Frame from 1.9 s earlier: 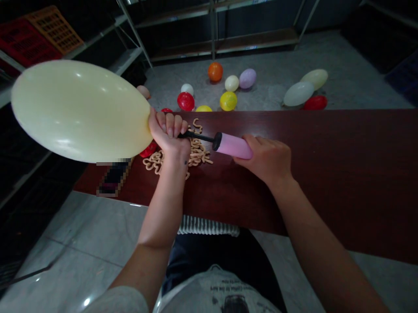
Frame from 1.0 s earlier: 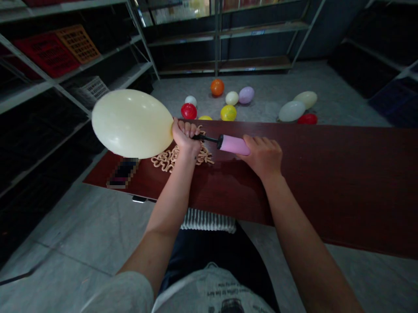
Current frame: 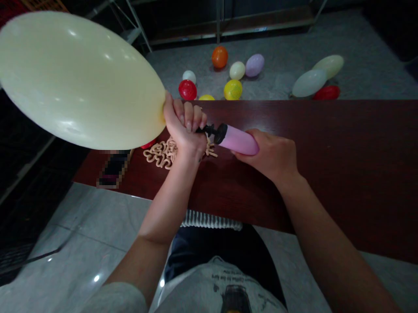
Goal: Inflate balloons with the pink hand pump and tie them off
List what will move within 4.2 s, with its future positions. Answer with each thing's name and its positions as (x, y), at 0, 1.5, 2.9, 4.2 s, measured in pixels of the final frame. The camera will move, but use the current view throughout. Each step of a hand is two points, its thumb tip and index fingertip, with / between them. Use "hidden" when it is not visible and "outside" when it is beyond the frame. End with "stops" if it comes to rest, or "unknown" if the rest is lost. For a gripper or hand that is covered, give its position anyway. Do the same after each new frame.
pale yellow balloon: (80, 82) (87, 118) (98, 117) (95, 100)
pink hand pump: (234, 139) (261, 131) (246, 132) (232, 137)
left hand: (165, 90)/(180, 120) (150, 101)/(161, 122) (164, 103)/(173, 123) (167, 96)/(186, 120)
right hand: (237, 151)/(246, 136) (271, 138)/(278, 124) (260, 137)/(264, 124) (239, 146)/(248, 134)

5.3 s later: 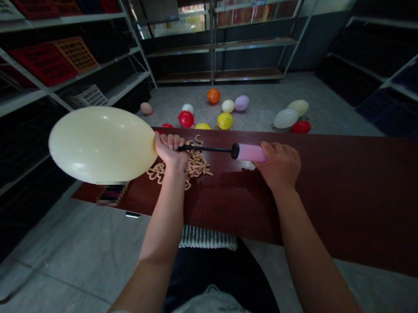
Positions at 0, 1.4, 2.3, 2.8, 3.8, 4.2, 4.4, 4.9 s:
pale yellow balloon: (103, 144) (121, 140) (108, 139) (122, 125) (111, 137) (110, 132) (123, 122) (126, 136)
pink hand pump: (245, 152) (231, 154) (239, 155) (224, 158) (250, 153) (233, 158) (227, 160) (231, 156)
left hand: (159, 131)/(165, 147) (174, 131)/(181, 146) (165, 129)/(172, 146) (181, 129)/(188, 147) (166, 129)/(172, 146) (173, 126)/(183, 146) (184, 126)/(193, 147) (181, 129)/(189, 146)
right hand: (256, 156)/(261, 145) (243, 159)/(247, 148) (248, 160)/(255, 153) (231, 166)/(237, 159) (262, 156)/(263, 149) (241, 166)/(246, 160) (234, 168)/(240, 163) (241, 160)/(242, 156)

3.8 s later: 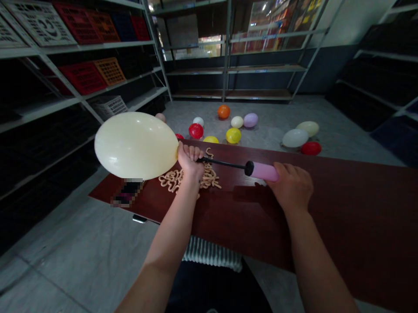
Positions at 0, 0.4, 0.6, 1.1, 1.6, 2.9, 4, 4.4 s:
pale yellow balloon: (137, 145) (139, 141) (151, 133) (149, 145) (130, 138) (141, 133) (161, 116) (138, 128)
pink hand pump: (259, 170) (242, 174) (237, 175) (240, 172) (261, 172) (244, 175) (255, 172) (243, 174)
left hand: (183, 141)/(186, 157) (190, 140)/(197, 159) (200, 141)/(206, 160) (196, 142)/(202, 158) (186, 131)/(189, 147) (200, 142)/(203, 155) (217, 134)/(224, 149) (200, 138)/(203, 153)
right hand: (271, 174)/(271, 167) (250, 182)/(255, 177) (242, 183)/(248, 179) (250, 177)/(250, 173) (268, 177)/(273, 169) (247, 182)/(255, 175) (251, 178)/(260, 172) (246, 181)/(253, 174)

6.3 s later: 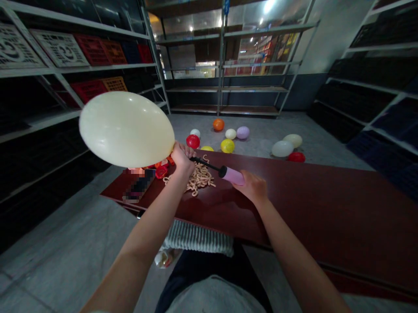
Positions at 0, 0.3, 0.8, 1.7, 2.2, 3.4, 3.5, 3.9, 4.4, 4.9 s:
pale yellow balloon: (127, 130) (90, 114) (165, 97) (131, 138) (137, 102) (134, 150) (125, 146) (125, 127) (167, 135) (139, 150)
pink hand pump: (231, 175) (232, 173) (242, 168) (226, 175) (235, 169) (228, 176) (229, 175) (236, 172) (238, 171) (229, 176)
left hand: (180, 140)/(182, 151) (168, 124)/(173, 140) (215, 125)/(218, 139) (178, 141)/(178, 153) (190, 116)/(195, 134) (176, 148)/(178, 159) (171, 145)/(173, 157) (178, 133)/(184, 146) (210, 144)/(215, 155) (186, 150)/(191, 161)

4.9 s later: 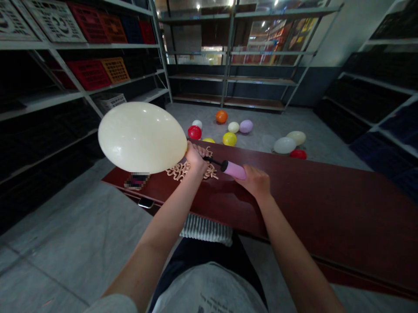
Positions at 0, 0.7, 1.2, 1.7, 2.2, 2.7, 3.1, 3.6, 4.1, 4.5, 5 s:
pale yellow balloon: (142, 137) (107, 109) (178, 105) (150, 136) (108, 137) (128, 102) (183, 114) (145, 131) (94, 130) (130, 97) (170, 121)
pink hand pump: (233, 170) (238, 165) (252, 161) (233, 166) (225, 170) (238, 163) (248, 162) (234, 169) (223, 169) (239, 163) (243, 163)
left hand: (191, 141)/(195, 152) (175, 118)/(184, 134) (226, 127)/(230, 143) (196, 138)/(197, 150) (163, 134)/(166, 146) (188, 106)/(197, 127) (226, 123)/(229, 142) (192, 133)/(196, 146) (159, 129)/(163, 142) (199, 113)/(205, 131) (216, 131)/(219, 144)
right hand: (237, 175)/(244, 170) (238, 174)/(244, 168) (246, 170)/(253, 166) (238, 171)/(242, 167) (235, 174)/(240, 169) (238, 173)/(245, 171) (243, 170)/(250, 168) (237, 174)/(244, 168) (229, 176)/(234, 169) (235, 172)/(243, 167) (240, 170)/(247, 167)

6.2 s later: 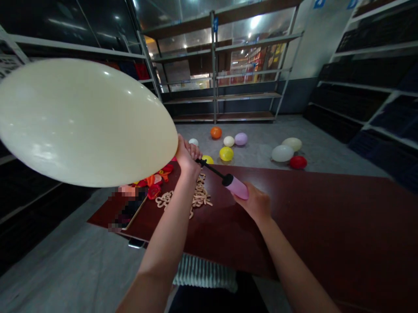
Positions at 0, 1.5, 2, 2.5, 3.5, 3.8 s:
pale yellow balloon: (87, 123) hidden (219, 139) (223, 148) (229, 147) (233, 147)
pink hand pump: (235, 186) (216, 218) stops
right hand: (235, 193)/(242, 188) (201, 209)/(185, 197) (216, 180)/(202, 169) (227, 181)/(222, 181) (220, 182)/(220, 182) (222, 180)/(221, 180)

